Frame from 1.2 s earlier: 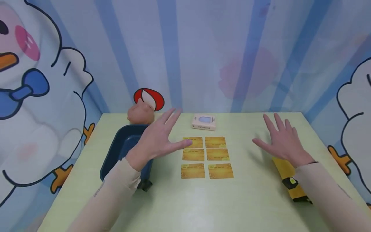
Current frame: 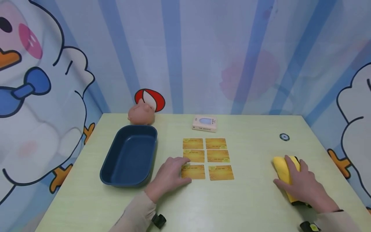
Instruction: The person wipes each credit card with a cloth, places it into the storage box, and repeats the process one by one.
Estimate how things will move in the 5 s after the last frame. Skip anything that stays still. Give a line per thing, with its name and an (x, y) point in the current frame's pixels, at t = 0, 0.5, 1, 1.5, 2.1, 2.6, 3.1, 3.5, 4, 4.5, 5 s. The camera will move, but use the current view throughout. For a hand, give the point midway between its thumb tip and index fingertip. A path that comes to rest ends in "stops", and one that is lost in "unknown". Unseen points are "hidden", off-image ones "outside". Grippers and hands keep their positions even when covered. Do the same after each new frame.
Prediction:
yellow cleaning cloth: (286, 175) (284, 174) (282, 174) (279, 170) (268, 162) (260, 156) (242, 149) (220, 147) (208, 152) (205, 152) (206, 149)
gold credit card: (194, 171) (193, 172) (193, 173) (194, 173) (194, 171) (197, 162) (202, 157) (206, 155) hidden hidden hidden
left hand: (190, 166) (191, 166) (191, 167) (191, 168) (189, 163) (190, 154) (194, 150) (200, 151) (202, 149) (203, 147) (201, 144)
right hand: (273, 163) (270, 165) (270, 166) (267, 160) (258, 152) (250, 148) (234, 141) (215, 144) (203, 152) (198, 152) (201, 149)

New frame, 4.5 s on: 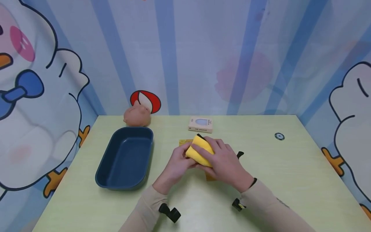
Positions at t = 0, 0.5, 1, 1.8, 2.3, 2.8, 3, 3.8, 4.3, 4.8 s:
yellow cleaning cloth: (200, 152) (201, 150) (208, 147) (216, 144) (224, 141) (225, 140) (225, 140) (222, 140) (218, 140) (200, 143)
left hand: (199, 148) (197, 145) (192, 144) (191, 145) (190, 145) (190, 145) (191, 145) (193, 148) (192, 144) (194, 144)
right hand: (194, 153) (197, 150) (201, 149) (210, 144) (216, 140) (217, 138) (216, 139) (215, 139) (210, 140) (196, 144)

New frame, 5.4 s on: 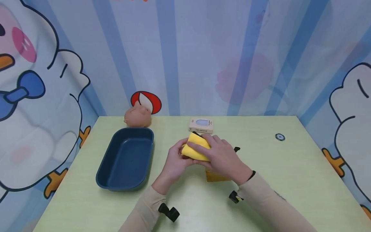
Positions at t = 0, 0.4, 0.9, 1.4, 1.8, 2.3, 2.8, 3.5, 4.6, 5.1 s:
yellow cleaning cloth: (197, 148) (197, 147) (206, 144) (212, 143) (215, 142) (220, 143) (224, 144) stops
gold credit card: (195, 151) (194, 149) (193, 147) (192, 147) (189, 147) (167, 135) (144, 130) (148, 140) (143, 141) (144, 143)
left hand: (194, 145) (194, 144) (192, 143) (190, 142) (184, 142) (164, 130) (143, 126) (149, 135) (142, 136) (143, 138)
right hand: (191, 151) (193, 150) (200, 147) (205, 145) (206, 144) (212, 145) (215, 145) stops

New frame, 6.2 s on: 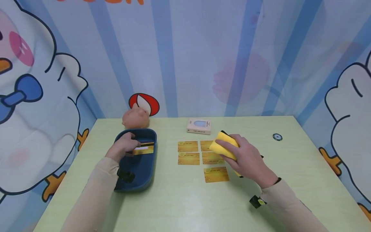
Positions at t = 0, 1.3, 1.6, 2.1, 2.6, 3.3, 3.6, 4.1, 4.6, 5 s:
yellow cleaning cloth: (224, 146) (229, 144) (228, 145) (227, 146) (227, 146) (226, 146) (224, 145) (224, 145) (223, 145) (217, 143)
gold credit card: (189, 159) (189, 159) (189, 159) (190, 159) (189, 160) (190, 162) (190, 161) (189, 160) (187, 158) (191, 151)
left hand: (140, 138) (186, 139) (193, 147) (186, 152) (186, 153) (187, 156) (186, 157) (186, 155) (184, 152) (187, 147)

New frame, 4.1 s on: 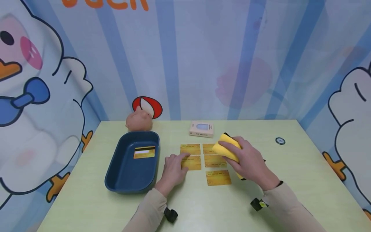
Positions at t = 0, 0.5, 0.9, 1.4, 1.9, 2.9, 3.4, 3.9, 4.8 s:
yellow cleaning cloth: (226, 148) (225, 148) (219, 145) (203, 149) (198, 152) (198, 153) (200, 152) (208, 149) (218, 147)
gold credit card: (191, 163) (189, 161) (193, 153) (191, 153) hidden hidden hidden (192, 151) (194, 150)
left hand: (189, 158) (186, 154) (190, 149) (194, 148) (195, 150) (198, 149) (194, 148) (191, 145) (190, 144)
right hand: (218, 149) (217, 149) (212, 147) (198, 151) (192, 155) (193, 155) (196, 154) (201, 152) (210, 149)

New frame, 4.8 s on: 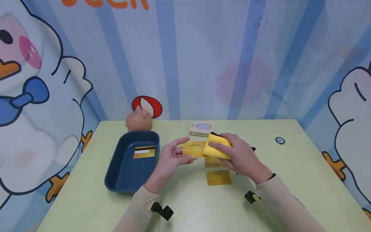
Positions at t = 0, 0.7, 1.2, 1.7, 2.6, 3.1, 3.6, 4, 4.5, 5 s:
yellow cleaning cloth: (218, 147) (222, 146) (222, 146) (223, 144) (213, 145) (201, 151) (197, 154) (197, 154) (200, 153) (206, 151)
left hand: (190, 144) (189, 145) (190, 146) (189, 147) (191, 146) (196, 148) (196, 150) (195, 149) (192, 148) (190, 146)
right hand: (211, 149) (214, 147) (214, 147) (215, 145) (206, 146) (197, 153) (191, 157) (192, 156) (197, 154) (199, 154)

